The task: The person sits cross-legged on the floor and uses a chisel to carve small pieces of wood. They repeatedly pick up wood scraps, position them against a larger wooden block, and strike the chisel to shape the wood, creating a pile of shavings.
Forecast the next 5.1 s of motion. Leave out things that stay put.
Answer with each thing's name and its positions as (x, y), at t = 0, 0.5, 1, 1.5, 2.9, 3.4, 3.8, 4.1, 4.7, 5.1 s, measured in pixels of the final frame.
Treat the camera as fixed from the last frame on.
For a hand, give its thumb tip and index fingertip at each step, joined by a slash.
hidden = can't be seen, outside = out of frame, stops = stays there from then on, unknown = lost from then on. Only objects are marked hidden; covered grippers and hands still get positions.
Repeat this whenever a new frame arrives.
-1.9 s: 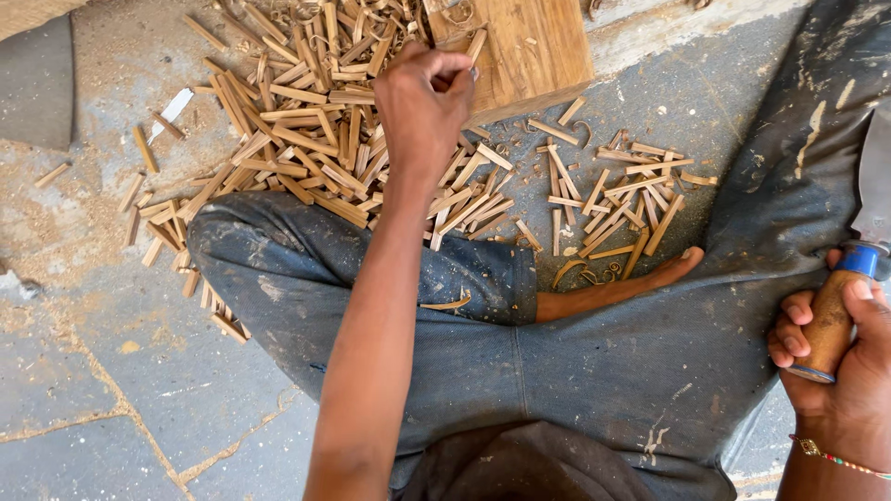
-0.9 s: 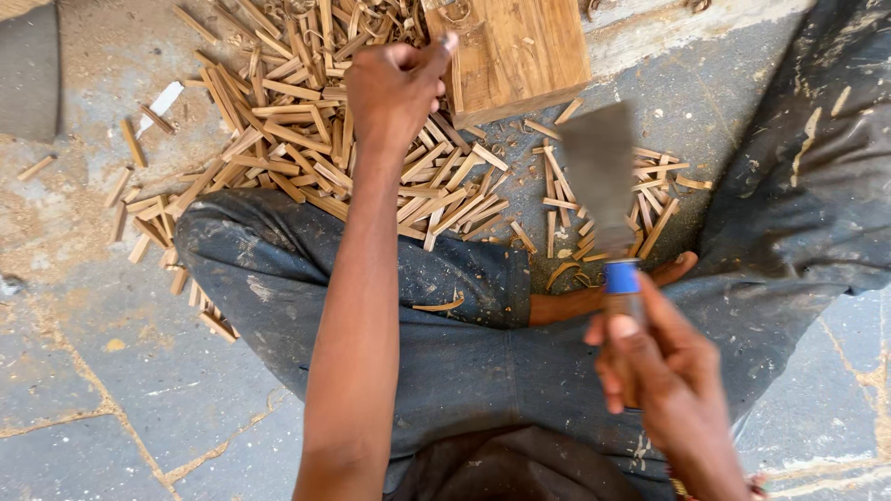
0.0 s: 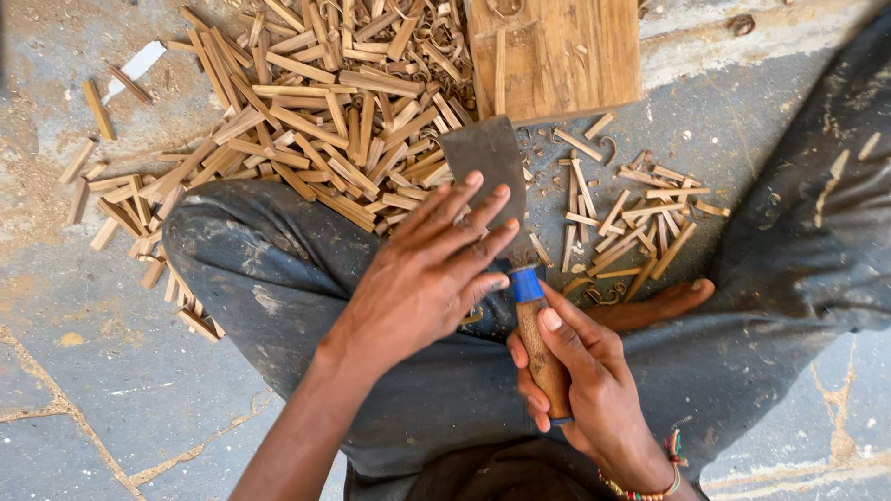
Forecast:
wide chisel with wooden handle and blue collar: (522, 271) (524, 184) (721, 234) (677, 296) (527, 186) (756, 276) (703, 289) (650, 274) (534, 236) (526, 182)
thin wooden stick: (500, 72) (500, 72) (500, 72) (510, 78) hidden (513, 61) (506, 67) (505, 57) (505, 57) (513, 53)
left hand: (507, 284)/(515, 229) (507, 194)/(524, 138) (520, 97)/(487, 61) (508, 69)/(498, 77) (484, 159)/(512, 128) (515, 84)/(508, 78) (524, 88)/(508, 89) (507, 93)/(480, 80) (523, 259)/(538, 195) (526, 178)/(537, 116)
right hand: (552, 315)/(521, 279) (546, 220)/(513, 218) (742, 284)/(689, 251) (698, 338)/(654, 302) (559, 220)/(518, 210) (771, 321)/(724, 277) (723, 333)/(677, 288) (674, 321)/(635, 277) (560, 271)/(521, 257) (551, 206)/(523, 222)

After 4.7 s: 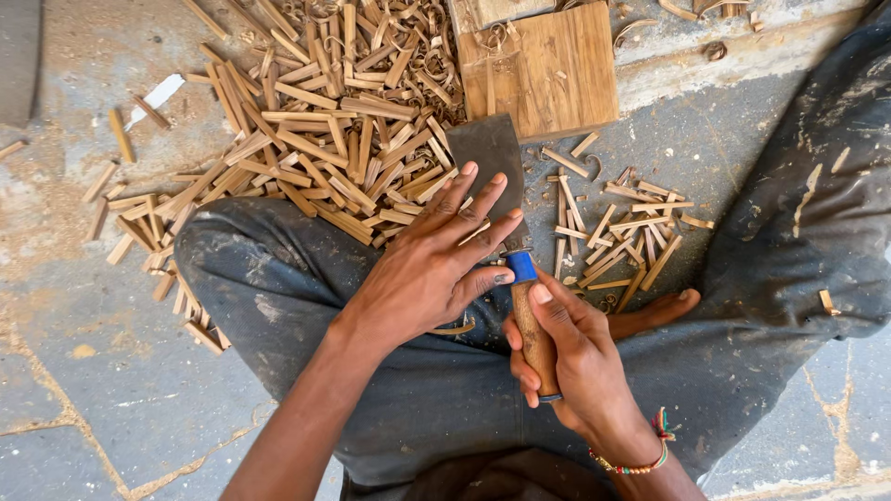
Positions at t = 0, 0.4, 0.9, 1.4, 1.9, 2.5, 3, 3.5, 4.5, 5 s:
wide chisel with wooden handle and blue collar: (518, 256) (508, 206) (831, 315) (878, 330) (857, 323) (802, 348) (793, 374) (840, 343) (863, 321) (871, 320)
thin wooden stick: (490, 88) (496, 87) (504, 86) (553, 185) (624, 234) (634, 254) stops
thin wooden stick: hidden hidden hidden hidden hidden hidden hidden (421, 61) (425, 168) (404, 121)
left hand: (508, 278)/(520, 217) (511, 202)/(519, 147) (520, 102)/(496, 76) (567, 200)/(572, 170) (627, 250)/(623, 211) (626, 377)/(662, 360) (435, 136)/(447, 118) (410, 91)/(409, 59) (427, 140)/(435, 121) (390, 133)/(379, 100)
right hand: (542, 287)/(508, 276) (531, 227)/(508, 243) (840, 364)/(789, 322) (859, 370)/(843, 352) (830, 361)/(819, 350) (791, 345)/(777, 354) (796, 337)/(775, 361) (832, 337)/(804, 370) (839, 339)/(817, 372) (837, 336)/(818, 366)

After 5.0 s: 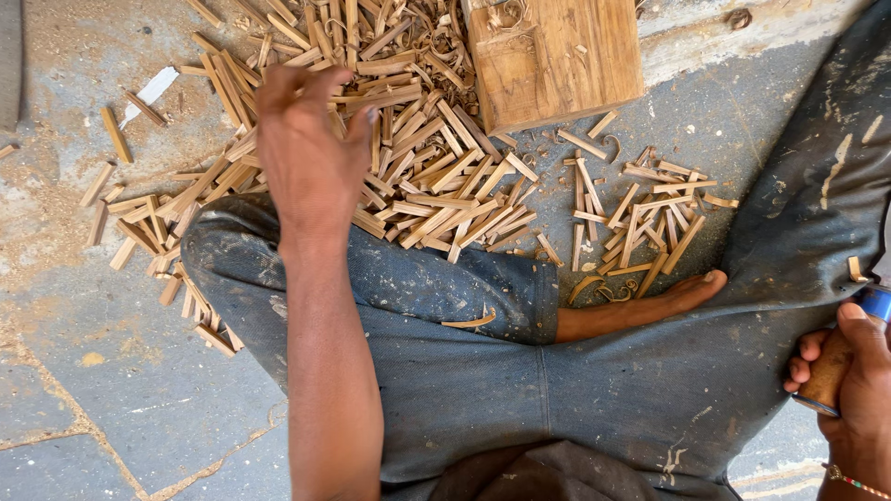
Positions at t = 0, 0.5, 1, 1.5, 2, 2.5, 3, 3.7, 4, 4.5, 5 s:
wide chisel with wooden handle and blue collar: (878, 294) (887, 293) (886, 294) (886, 293) (888, 293) outside outside outside (889, 287) (880, 284) (805, 284)
thin wooden stick: hidden hidden (459, 142) (483, 119) (511, 90) (485, 70) (499, 78) (529, 127) (532, 138) (492, 77) (495, 69)
left hand: (368, 113)/(354, 75) (445, 125)/(453, 120) (429, 151)/(438, 139) (452, 150)/(459, 138) (485, 102)/(489, 96) (485, 111)/(479, 81) (501, 120)/(501, 93) (516, 135)/(531, 113) (516, 137)/(526, 120) (490, 113)/(478, 94) (491, 70)/(481, 76)
right hand: (842, 312)/(822, 342) (852, 309)/(838, 328) (854, 308)/(850, 327) (851, 307)/(848, 327) (857, 306)/(852, 324) (865, 306)/(859, 320) (865, 306)/(861, 321) (861, 304)/(856, 319) (857, 303)/(854, 316) (846, 296)/(841, 313) (759, 341)/(764, 294)

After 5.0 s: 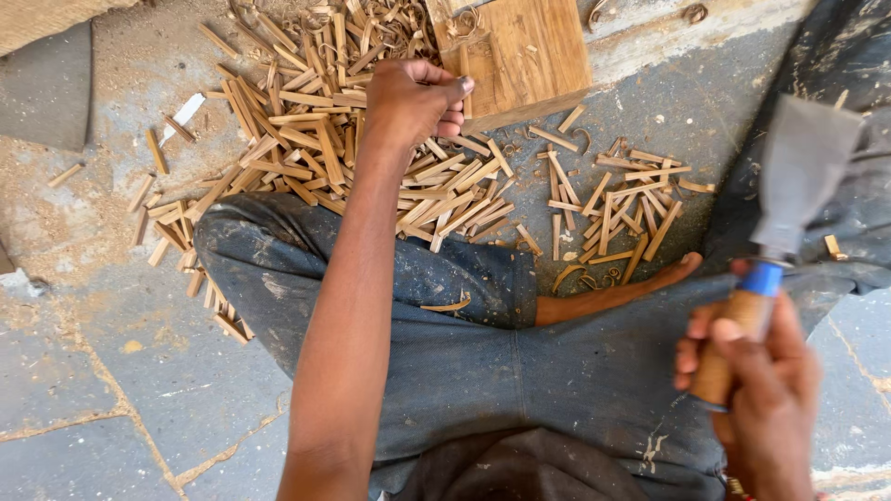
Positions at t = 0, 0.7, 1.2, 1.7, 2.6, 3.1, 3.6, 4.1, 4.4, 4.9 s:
wide chisel with wooden handle and blue collar: (767, 266) (494, 246) (498, 252) (499, 244) (512, 271) (502, 229) (483, 165) (791, 233) (793, 222) (788, 213)
thin wooden stick: (465, 81) (462, 81) (462, 72) (462, 72) (462, 72) (462, 72) (471, 67) (479, 63) (477, 67) (472, 73)
left hand: (463, 82)/(455, 88) (464, 85)/(451, 89) (441, 92)/(433, 91) (462, 240)/(487, 196) (486, 259)/(496, 220) (471, 219)/(487, 178) (455, 167)/(471, 130) (487, 79)/(468, 50) (394, 94)/(393, 73) (408, 71)/(408, 52)
right hand: (723, 323)/(732, 279) (518, 283)/(503, 250) (518, 286)/(503, 259) (516, 275)/(500, 249) (531, 308)/(516, 273) (523, 260)/(502, 234) (504, 199)/(479, 197) (808, 273)/(767, 235) (808, 264)/(769, 234) (797, 249)/(757, 221)

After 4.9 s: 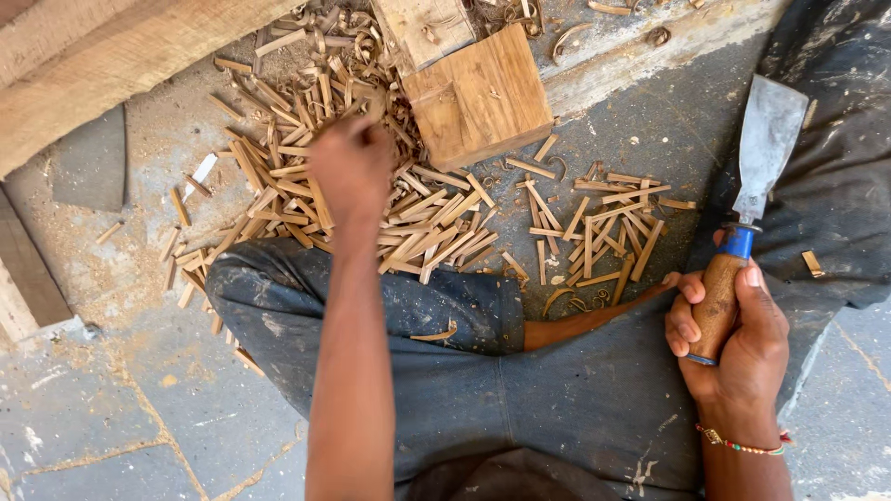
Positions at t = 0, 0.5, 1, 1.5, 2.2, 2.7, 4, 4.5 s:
wide chisel with wooden handle and blue collar: (742, 231) (720, 228) (714, 226) (630, 267) (501, 290) (484, 277) (625, 277) (517, 291)
left hand: (375, 129)/(373, 113) (418, 133)/(413, 127) (424, 134)/(421, 133) (427, 120)/(420, 124) (469, 298)/(460, 237) (469, 292)/(467, 239) (438, 138)/(439, 137) (442, 246)/(427, 203)
right hand: (753, 268)/(716, 240) (734, 266)/(701, 247) (722, 268)/(696, 244) (637, 312)/(625, 271) (518, 326)/(510, 293) (497, 308)/(492, 283) (634, 320)/(625, 281) (534, 328)/(523, 293)

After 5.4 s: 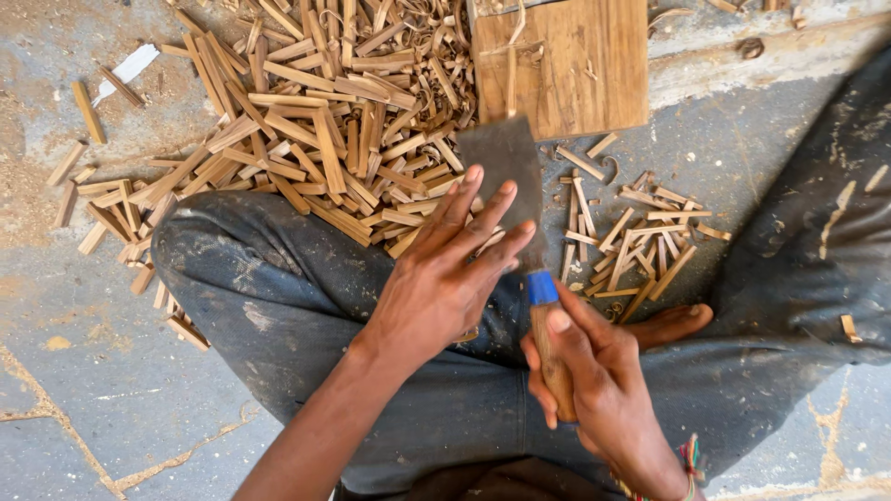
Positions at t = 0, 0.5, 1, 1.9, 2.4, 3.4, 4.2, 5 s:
wide chisel with wooden handle and blue collar: (537, 276) (573, 213) outside (809, 365) (845, 325) (883, 340) (885, 342) (889, 344)
thin wooden stick: (511, 81) (546, 103) (577, 123) (658, 309) stops
thin wooden stick: hidden hidden hidden hidden (380, 97) (425, 137) (516, 212) (530, 199)
left hand: (506, 257)/(535, 219) (498, 172)/(518, 131) (566, 163)/(564, 129) (318, 92)/(340, 40) (367, 99)/(377, 56) (406, 136)/(411, 120) (512, 229)/(518, 213) (531, 208)/(551, 170)
right hand: (557, 311)/(531, 274) (597, 258)/(563, 228) outside/(873, 403) (817, 337)/(778, 371) (825, 338)/(793, 362) (848, 342)/(832, 363) (850, 346)/(843, 354) (851, 348)/(846, 357)

